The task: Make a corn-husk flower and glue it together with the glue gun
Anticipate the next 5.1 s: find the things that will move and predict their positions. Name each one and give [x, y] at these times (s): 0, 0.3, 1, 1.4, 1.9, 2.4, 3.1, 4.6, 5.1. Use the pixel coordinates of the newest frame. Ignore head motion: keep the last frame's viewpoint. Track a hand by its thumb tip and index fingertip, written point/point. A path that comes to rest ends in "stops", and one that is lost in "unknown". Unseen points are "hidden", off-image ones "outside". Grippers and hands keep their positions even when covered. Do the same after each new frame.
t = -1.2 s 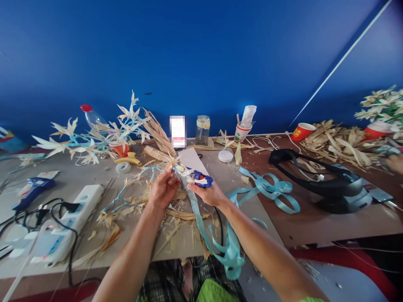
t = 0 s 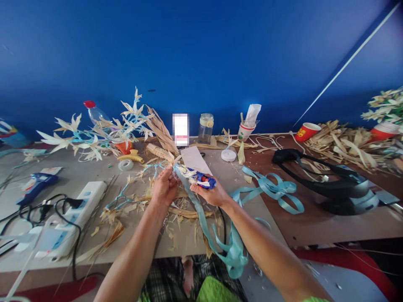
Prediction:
blue hot glue gun: [204, 180] [203, 180] [205, 179] [210, 178] [211, 177] [210, 177] [212, 177] [218, 165] [225, 170]
corn-husk flower sprig: [176, 165] [176, 166] [177, 164] [177, 164] [176, 162] [175, 162] [176, 162] [176, 161] [185, 167]
left hand: [173, 166]/[169, 176] [174, 166]/[169, 176] [176, 166]/[171, 175] [176, 166]/[170, 176] [175, 166]/[170, 176] [175, 166]/[169, 177] [175, 167]/[169, 176] [175, 166]/[170, 175] [186, 169]/[181, 176]
right hand: [191, 186]/[198, 189] [191, 187]/[199, 189] [192, 186]/[199, 188] [195, 183]/[197, 186] [194, 183]/[197, 187] [193, 183]/[197, 187] [194, 184]/[197, 188] [211, 172]/[218, 168] [200, 172]/[196, 168]

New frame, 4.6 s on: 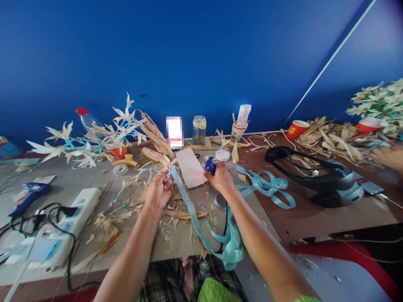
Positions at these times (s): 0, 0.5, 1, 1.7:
corn-husk flower sprig: [169, 164] [179, 170] [186, 172] [190, 174]
left hand: [169, 169]/[164, 178] [179, 172]/[175, 178] [182, 172]/[183, 172] [186, 181]/[187, 175]
right hand: [205, 173]/[213, 169] [194, 174]/[189, 170] [184, 179]/[185, 178] [192, 174]/[195, 175]

